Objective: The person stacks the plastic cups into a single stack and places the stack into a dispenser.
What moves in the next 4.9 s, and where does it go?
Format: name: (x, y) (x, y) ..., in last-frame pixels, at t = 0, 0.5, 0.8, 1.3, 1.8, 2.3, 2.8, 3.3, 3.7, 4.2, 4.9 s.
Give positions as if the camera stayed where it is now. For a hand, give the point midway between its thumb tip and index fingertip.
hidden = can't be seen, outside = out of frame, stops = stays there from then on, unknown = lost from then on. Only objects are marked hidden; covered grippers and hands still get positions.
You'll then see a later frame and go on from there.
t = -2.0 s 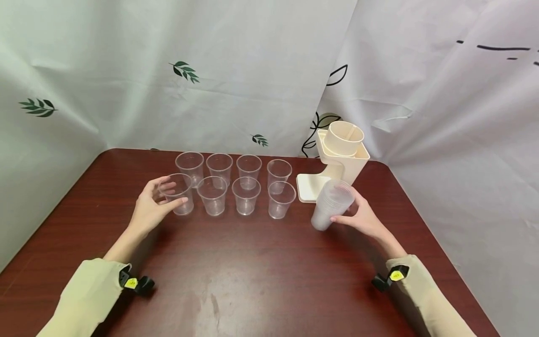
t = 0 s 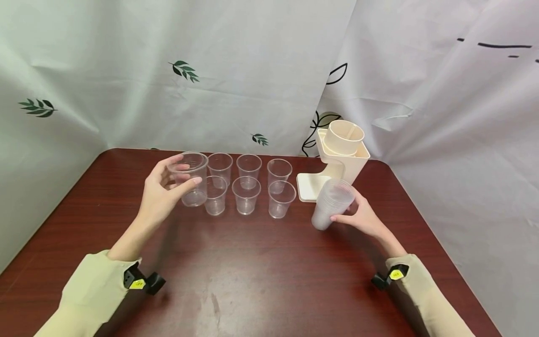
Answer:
clear plastic cup: (190, 178) (209, 178) (218, 182) (235, 186) (249, 187) (263, 186) (273, 179) (280, 173) (289, 169) (298, 167) (310, 166)
left hand: (183, 166) (204, 169) (214, 173) (231, 177) (247, 179) (260, 177) (271, 170) (278, 165) (287, 162) (297, 159) (311, 158)

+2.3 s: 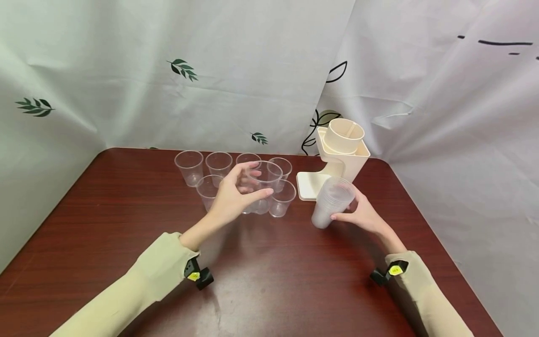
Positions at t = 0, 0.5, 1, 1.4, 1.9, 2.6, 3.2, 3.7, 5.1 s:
clear plastic cup: (263, 185) (273, 178) (280, 172) (289, 168) (298, 166) (311, 164) (328, 167) (339, 168) (343, 178)
left hand: (260, 176) (271, 169) (279, 164) (287, 161) (297, 157) (311, 157) (329, 158) (341, 159) (343, 169)

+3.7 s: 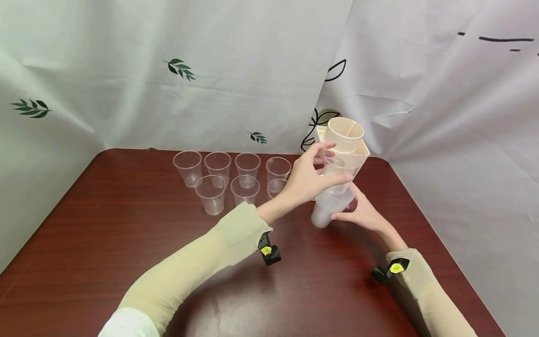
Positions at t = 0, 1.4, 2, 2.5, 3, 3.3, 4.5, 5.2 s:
clear plastic cup: (339, 168) (342, 178) (340, 187) (338, 192) stops
left hand: (340, 159) (342, 169) (340, 176) (336, 182) (337, 184) (337, 185) (331, 181) (315, 164)

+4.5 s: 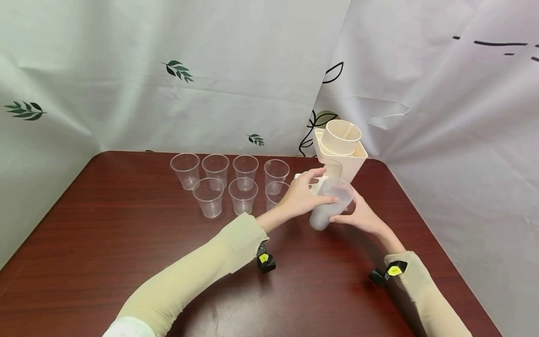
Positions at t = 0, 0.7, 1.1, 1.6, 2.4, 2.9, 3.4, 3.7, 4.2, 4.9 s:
left hand: (330, 183) (313, 166) (293, 157) (265, 149) (214, 143) (187, 143) (171, 142) (164, 141) (163, 146) (171, 157)

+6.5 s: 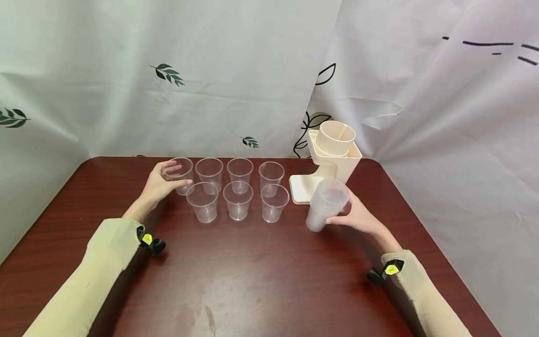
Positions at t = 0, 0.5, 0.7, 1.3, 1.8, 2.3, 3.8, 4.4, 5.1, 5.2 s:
clear plastic cup: (180, 176) (178, 175) (176, 174) (170, 168) (169, 161) (173, 155) (203, 145) (218, 149) (238, 154) (241, 153)
left hand: (174, 169) (171, 167) (170, 166) (160, 159) (161, 151) (166, 145) (196, 135) (214, 140) (234, 145) (237, 144)

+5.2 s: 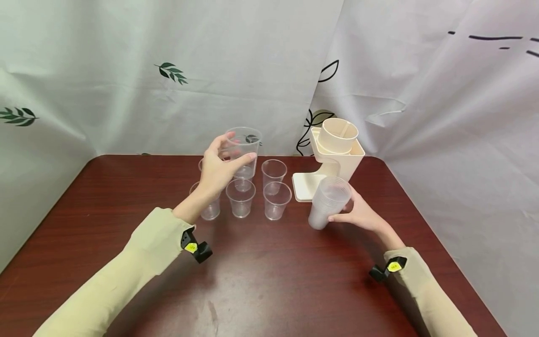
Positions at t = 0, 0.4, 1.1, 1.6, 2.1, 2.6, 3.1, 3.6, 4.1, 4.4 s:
clear plastic cup: (243, 151) (254, 150) (273, 148) (288, 151) (306, 150) (319, 155) (335, 159) (340, 168) (340, 174) (340, 178)
left hand: (239, 142) (251, 141) (269, 139) (285, 143) (306, 142) (318, 146) (332, 149) (340, 158) (338, 166) (338, 170)

